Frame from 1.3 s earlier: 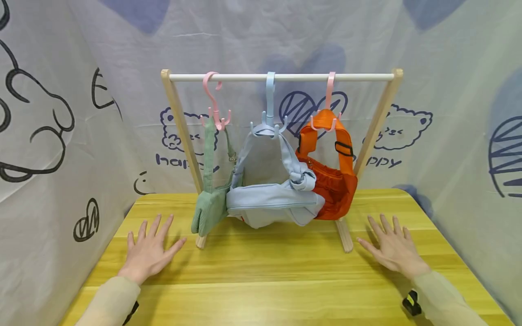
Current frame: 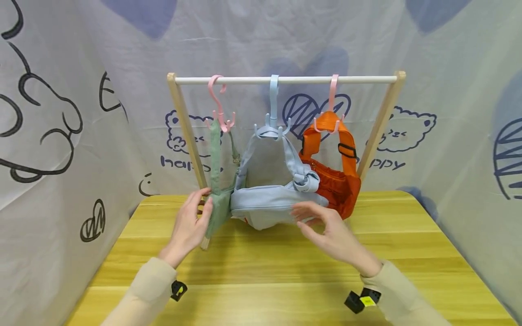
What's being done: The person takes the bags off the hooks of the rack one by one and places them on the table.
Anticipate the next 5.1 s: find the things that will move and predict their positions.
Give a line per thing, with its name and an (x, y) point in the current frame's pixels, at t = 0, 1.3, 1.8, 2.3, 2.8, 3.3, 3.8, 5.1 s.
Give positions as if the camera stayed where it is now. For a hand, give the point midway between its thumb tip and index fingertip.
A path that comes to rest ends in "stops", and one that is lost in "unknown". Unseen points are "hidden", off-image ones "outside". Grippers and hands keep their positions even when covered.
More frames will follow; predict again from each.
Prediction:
green shoulder bag: (219, 208) (254, 230) (251, 235) (258, 232) (261, 228) (253, 224) (248, 220) (242, 217)
left hand: (213, 192) (244, 197) (214, 143) (234, 129) (233, 133) (228, 130) (227, 125) (224, 126)
right hand: (291, 213) (253, 174) (253, 175) (256, 173) (252, 151) (247, 135) (247, 130) (234, 128)

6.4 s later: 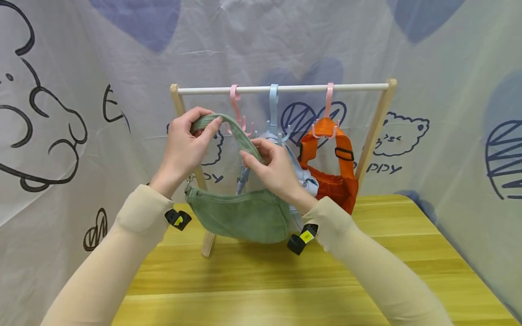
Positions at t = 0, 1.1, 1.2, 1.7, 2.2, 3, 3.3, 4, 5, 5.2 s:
green shoulder bag: (241, 216) (235, 245) (235, 245) (233, 255) (237, 257) (238, 258) (238, 258) (239, 261) (236, 268) (229, 272)
left hand: (222, 123) (215, 163) (214, 166) (212, 177) (210, 196) (195, 213) (196, 214) (203, 225) (204, 233) (200, 237)
right hand: (242, 152) (255, 219) (255, 222) (256, 238) (262, 238) (262, 237) (262, 238) (260, 241) (260, 247) (254, 249)

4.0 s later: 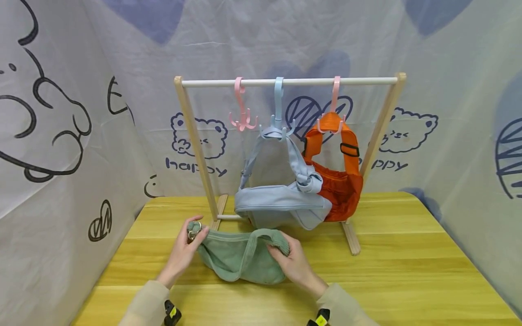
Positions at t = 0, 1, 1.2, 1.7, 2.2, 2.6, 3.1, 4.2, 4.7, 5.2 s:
green shoulder bag: (241, 255) (239, 262) (232, 266) (207, 277) (197, 283) (197, 283) (193, 284) (187, 284) (191, 287) (191, 287)
left hand: (206, 219) (207, 227) (203, 231) (183, 248) (167, 257) (164, 260) (164, 258) (162, 255) (168, 233) (199, 205)
right hand: (263, 236) (262, 242) (257, 244) (242, 252) (242, 255) (243, 257) (240, 261) (233, 260) (241, 251) (254, 224)

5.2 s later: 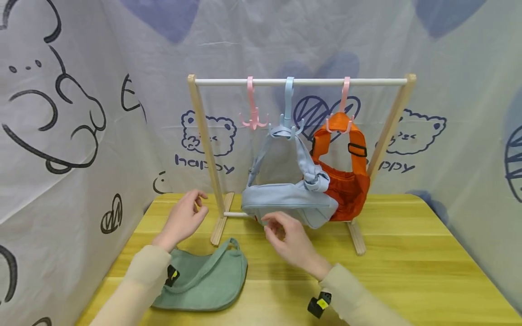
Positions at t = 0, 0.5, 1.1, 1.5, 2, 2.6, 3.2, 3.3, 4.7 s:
light blue shoulder bag: (289, 203) (289, 203) (289, 203) (285, 204) (285, 204) (283, 207) (278, 213) (277, 213) (270, 217)
left hand: (208, 201) (231, 180) (248, 165) (254, 163) (255, 166) (257, 168) (258, 166) (257, 166) (263, 146)
right hand: (262, 221) (287, 181) (293, 159) (294, 155) (296, 151) (294, 147) (289, 150) stops

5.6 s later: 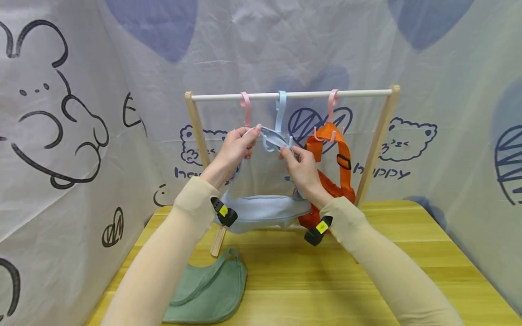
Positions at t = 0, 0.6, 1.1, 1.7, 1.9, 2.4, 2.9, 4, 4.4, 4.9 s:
light blue shoulder bag: (266, 211) (267, 211) (273, 217) (278, 215) (279, 214) (281, 212) (282, 211) (277, 220) (277, 230) (275, 241)
left hand: (257, 135) (262, 135) (265, 148) (266, 148) (265, 148) (264, 147) (265, 147) (261, 157) (257, 168) (259, 181)
right hand: (279, 154) (279, 155) (281, 156) (283, 152) (284, 150) (280, 146) (281, 143) (282, 156) (276, 171) (276, 173)

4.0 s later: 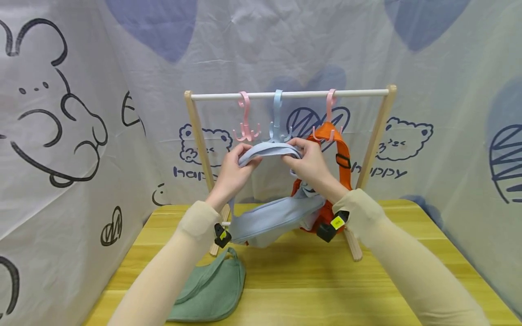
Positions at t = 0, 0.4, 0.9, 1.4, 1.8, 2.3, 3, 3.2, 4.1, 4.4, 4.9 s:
light blue shoulder bag: (275, 218) (274, 228) (273, 239) (273, 239) (273, 240) (274, 239) (276, 239) (277, 239) (280, 241) (279, 238) (278, 237)
left hand: (259, 156) (255, 167) (257, 180) (253, 186) (254, 201) (266, 223) (261, 235) (258, 233) (257, 221) (254, 217) (248, 206)
right hand: (280, 155) (274, 169) (274, 172) (279, 171) (279, 171) (279, 171) (283, 170) (286, 170) (283, 178) (278, 189) (281, 199)

